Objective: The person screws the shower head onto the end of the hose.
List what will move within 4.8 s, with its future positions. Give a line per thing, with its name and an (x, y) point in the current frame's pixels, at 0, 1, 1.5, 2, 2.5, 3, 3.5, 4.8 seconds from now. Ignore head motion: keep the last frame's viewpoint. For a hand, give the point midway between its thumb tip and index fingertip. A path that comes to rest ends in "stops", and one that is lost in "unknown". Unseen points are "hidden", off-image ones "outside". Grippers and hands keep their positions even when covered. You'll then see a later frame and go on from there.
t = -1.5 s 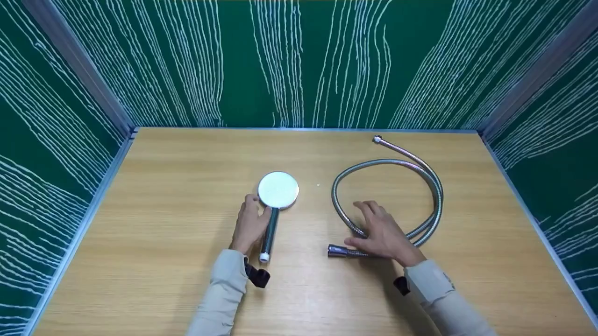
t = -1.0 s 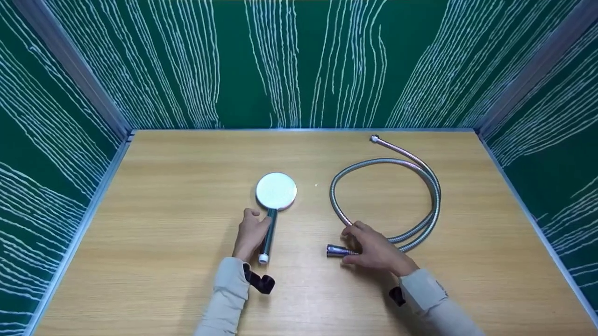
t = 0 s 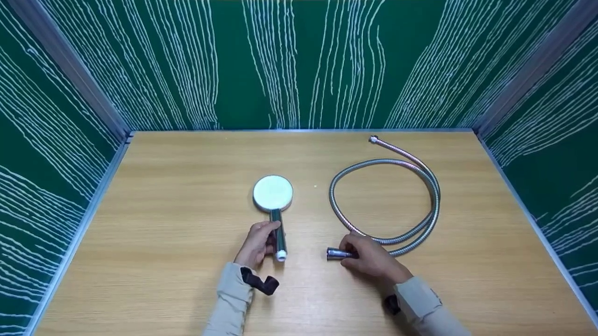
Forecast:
chrome shower head with round white face: (275, 206) (274, 208) (273, 205) (266, 204) (257, 206) (253, 210) (249, 217) (249, 240)
right hand: (352, 255) (349, 253) (344, 252) (340, 252) (335, 247) (332, 245) (333, 244) (337, 247)

